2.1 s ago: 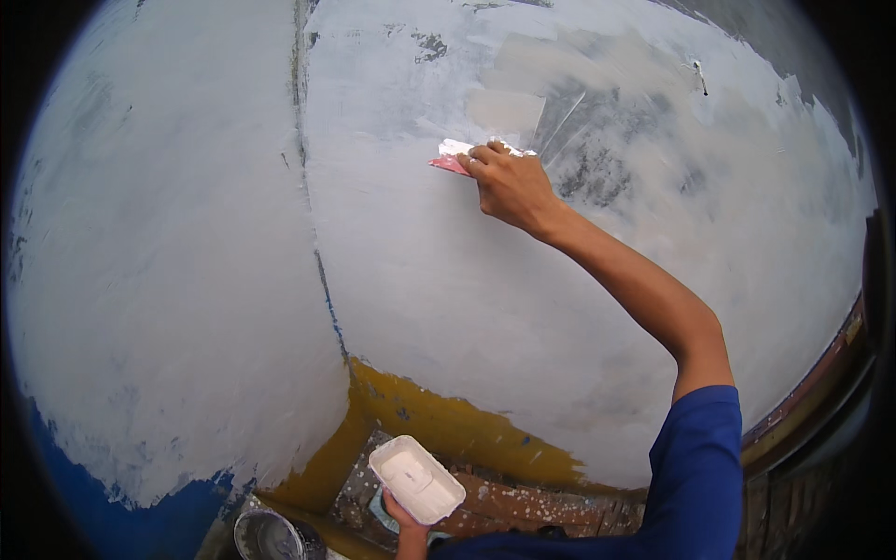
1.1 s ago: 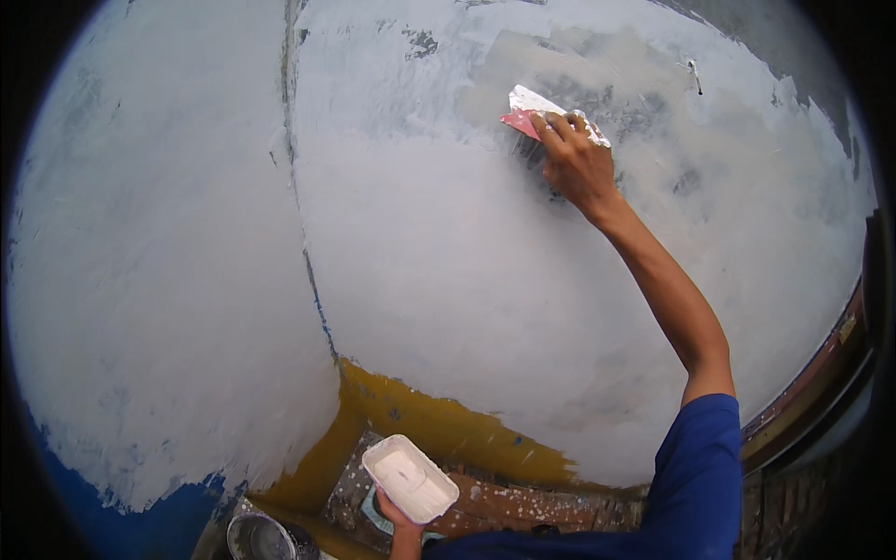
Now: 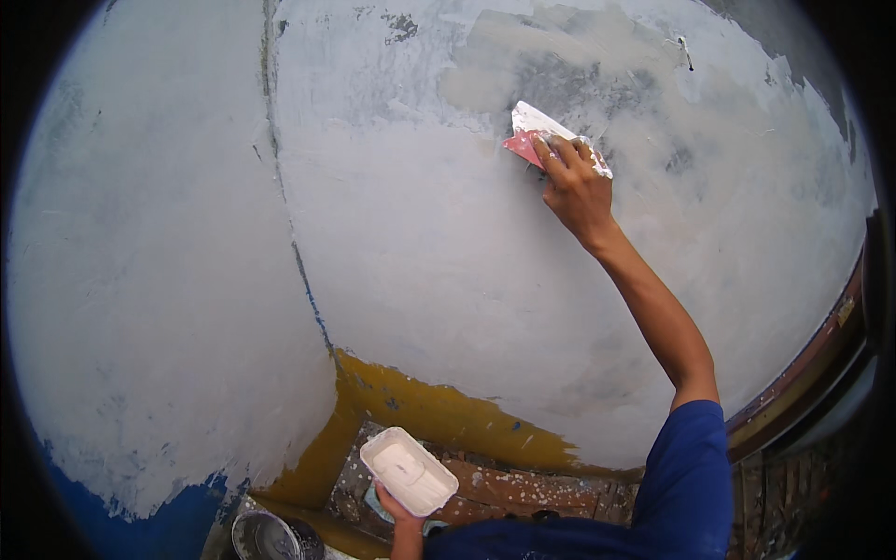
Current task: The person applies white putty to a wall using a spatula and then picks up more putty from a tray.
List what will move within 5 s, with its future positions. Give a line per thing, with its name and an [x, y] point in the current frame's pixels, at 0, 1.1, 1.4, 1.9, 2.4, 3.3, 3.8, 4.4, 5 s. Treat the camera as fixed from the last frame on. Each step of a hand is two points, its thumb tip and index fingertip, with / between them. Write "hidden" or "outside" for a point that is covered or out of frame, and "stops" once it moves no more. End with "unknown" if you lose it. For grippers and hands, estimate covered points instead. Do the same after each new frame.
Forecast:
red putty spatula: [552, 140] [482, 19] [455, 155] [440, 182] [453, 178] [457, 93] [464, 154] [463, 129] [462, 201]
rectangular plastic putty tray: [409, 472] [397, 474] [404, 472] [397, 472] [402, 472] [393, 474] [395, 475] [398, 474] [391, 477]
left hand: [374, 478]/[393, 453] [364, 483]/[380, 458] [369, 480]/[385, 456] [364, 482]/[380, 458] [367, 480]/[383, 455] [362, 481]/[379, 457] stops
right hand: [556, 171]/[537, 145] [492, 44]/[472, 27] [469, 167]/[447, 152] [452, 196]/[427, 180] [463, 193]/[440, 174] [473, 121]/[446, 99] [467, 187]/[443, 167] [474, 156]/[446, 132] [475, 221]/[447, 197]

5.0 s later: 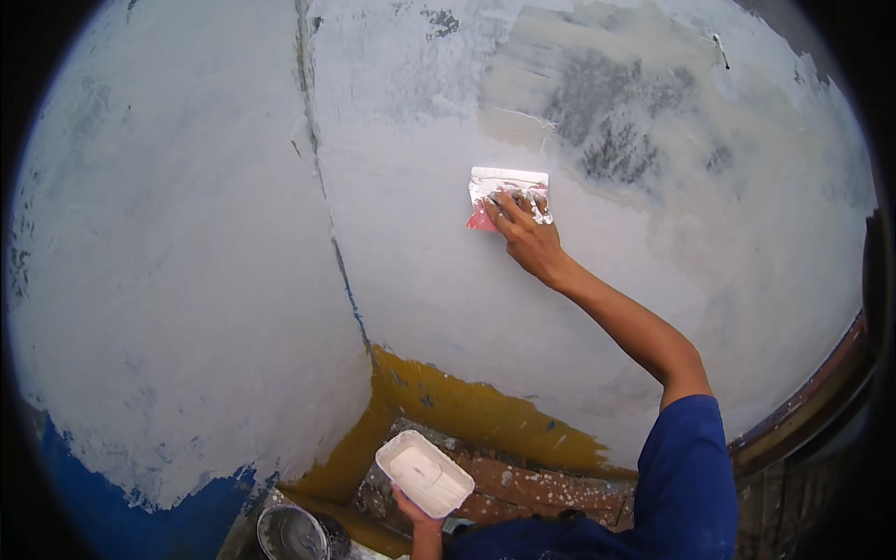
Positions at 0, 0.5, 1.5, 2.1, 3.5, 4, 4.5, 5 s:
red putty spatula: [507, 197] [519, 155] [509, 183] [477, 391] [447, 453] [428, 461] [410, 483] [438, 472]
rectangular plastic putty tray: [424, 475] [432, 471] [428, 466] [439, 470] [423, 472] [413, 479] [426, 484] [443, 480]
right hand: [520, 218]/[492, 193] [528, 185]/[502, 157] [515, 213]/[490, 184] [493, 397]/[485, 382] [459, 465]/[441, 438] [439, 475]/[421, 449] [423, 490]/[407, 468] [443, 469]/[431, 453]

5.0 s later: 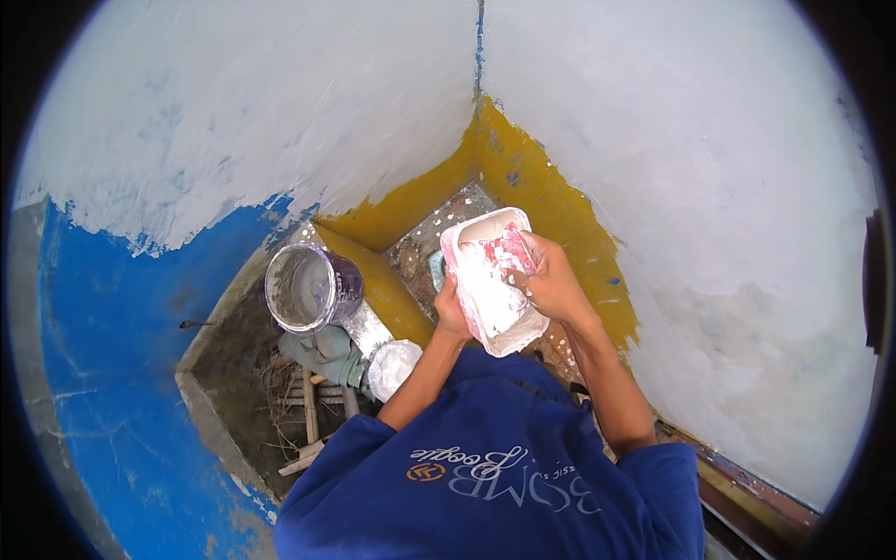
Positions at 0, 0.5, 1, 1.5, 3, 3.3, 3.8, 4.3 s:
red putty spatula: [496, 273] [566, 256] hidden hidden hidden hidden hidden hidden
rectangular plastic putty tray: [494, 283] [512, 281] [506, 268] [495, 274] [489, 268] [474, 274] stops
left hand: [447, 268]/[480, 245] [473, 262]/[502, 252] [463, 256]/[493, 241] [452, 263]/[481, 245] [443, 260]/[472, 240] [434, 266]/[461, 243] [425, 273]/[452, 252] [433, 265]/[460, 244]
right hand: [503, 273]/[500, 245] [588, 256]/[573, 222] unknown

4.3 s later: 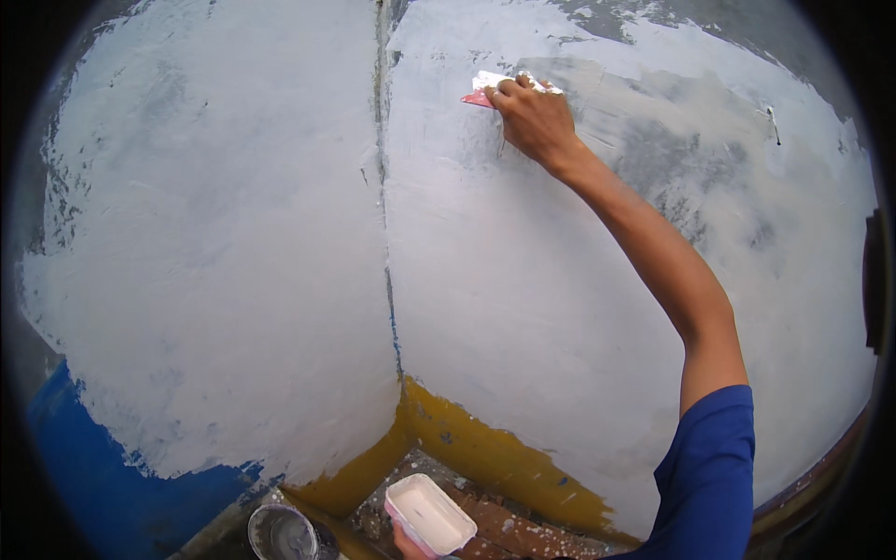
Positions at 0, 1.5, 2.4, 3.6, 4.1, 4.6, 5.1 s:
red putty spatula: [507, 90] [497, 160] [527, 156] [513, 206] [494, 162] [489, 199] [492, 143]
left hand: [395, 516]/[413, 497] [385, 530]/[399, 509] [391, 523]/[408, 508] unknown
right hand: [510, 113]/[494, 104] [502, 172]/[501, 174] [519, 174]/[522, 171] [511, 213]/[507, 203] [488, 174]/[492, 172] [482, 215]/[482, 209] [484, 161]/[488, 157]

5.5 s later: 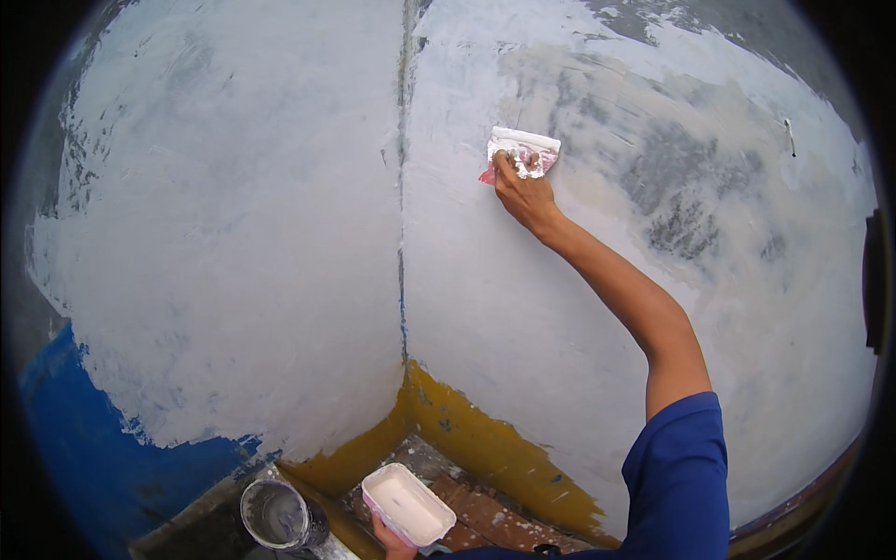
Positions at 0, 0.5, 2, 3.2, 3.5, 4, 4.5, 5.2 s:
red putty spatula: [521, 154] [511, 91] [578, 148] [547, 83] [508, 126] [495, 172] [632, 63] [611, 133]
rectangular plastic putty tray: [409, 505] [406, 505] hidden [426, 496] [417, 504] [421, 501] [421, 492] [425, 499]
right hand: [504, 185]/[503, 171] [500, 115]/[498, 111] [577, 171]/[555, 146] [536, 95]/[538, 93] [498, 139]/[500, 142] [477, 189]/[482, 188] [630, 85]/[617, 60] [613, 152]/[613, 148]

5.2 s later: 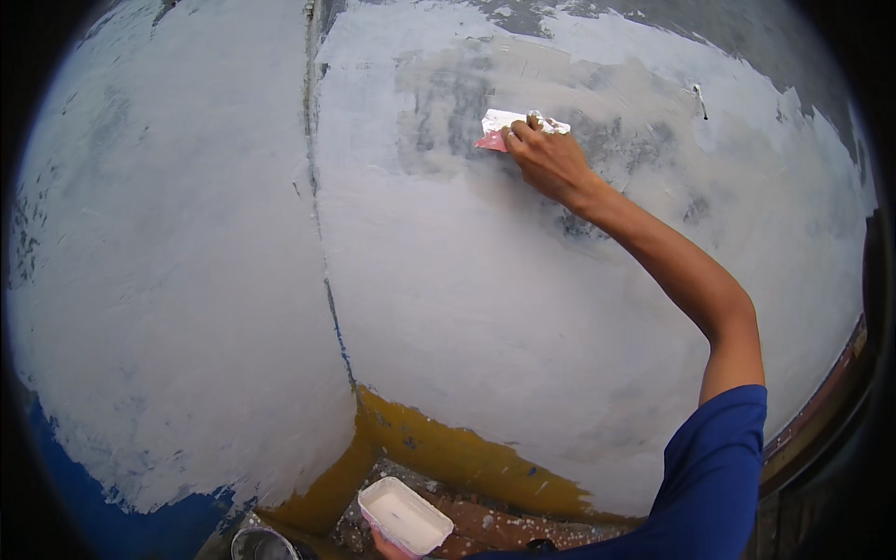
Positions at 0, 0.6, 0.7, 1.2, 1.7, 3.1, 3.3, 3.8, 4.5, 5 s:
red putty spatula: [518, 130] [495, 91] [484, 171] [526, 45] [534, 2] [541, 50] [528, 20] [482, 56] [468, 61] [477, 30]
right hand: [522, 148]/[521, 145] [501, 116]/[495, 105] [486, 192]/[477, 177] [522, 69]/[523, 68] [546, 19]/[532, 11] [550, 65]/[530, 52] [540, 41]/[532, 36] [488, 71]/[485, 70] [485, 76]/[464, 72] [487, 45]/[464, 35]

